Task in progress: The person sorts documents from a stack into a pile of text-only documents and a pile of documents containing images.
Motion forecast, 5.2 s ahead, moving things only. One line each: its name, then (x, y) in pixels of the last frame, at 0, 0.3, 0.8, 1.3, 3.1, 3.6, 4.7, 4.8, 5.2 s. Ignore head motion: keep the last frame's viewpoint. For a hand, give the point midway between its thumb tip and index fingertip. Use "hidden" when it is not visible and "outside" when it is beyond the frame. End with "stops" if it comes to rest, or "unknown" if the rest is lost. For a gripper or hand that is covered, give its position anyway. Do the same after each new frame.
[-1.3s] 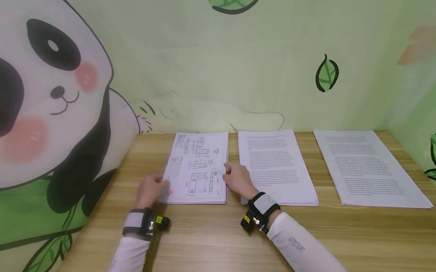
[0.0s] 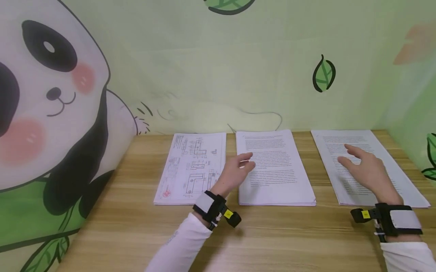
text-only printed sheet: (358, 164) (358, 164) (358, 164) (358, 164) (318, 137) (278, 147) (270, 166) (270, 167) (275, 162)
left hand: (248, 156) (268, 160) (300, 171) (321, 178) (276, 153) (244, 160) (238, 176) (239, 177) (246, 161)
right hand: (328, 149) (346, 155) (365, 165) (375, 168) (331, 148) (299, 152) (291, 167) (291, 168) (308, 159)

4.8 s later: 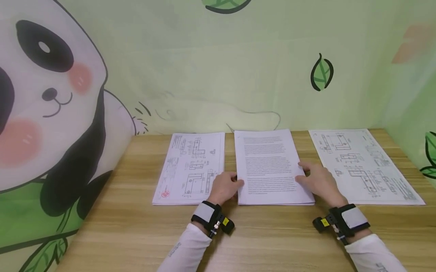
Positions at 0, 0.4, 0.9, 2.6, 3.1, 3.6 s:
technical drawing sheet without stamp: (358, 165) (358, 165) (358, 165) (354, 159) (347, 150) (310, 133)
left hand: (238, 177) (245, 161) (283, 160) (323, 173) (310, 169) (272, 157)
right hand: (289, 167) (307, 158) (354, 154) unknown

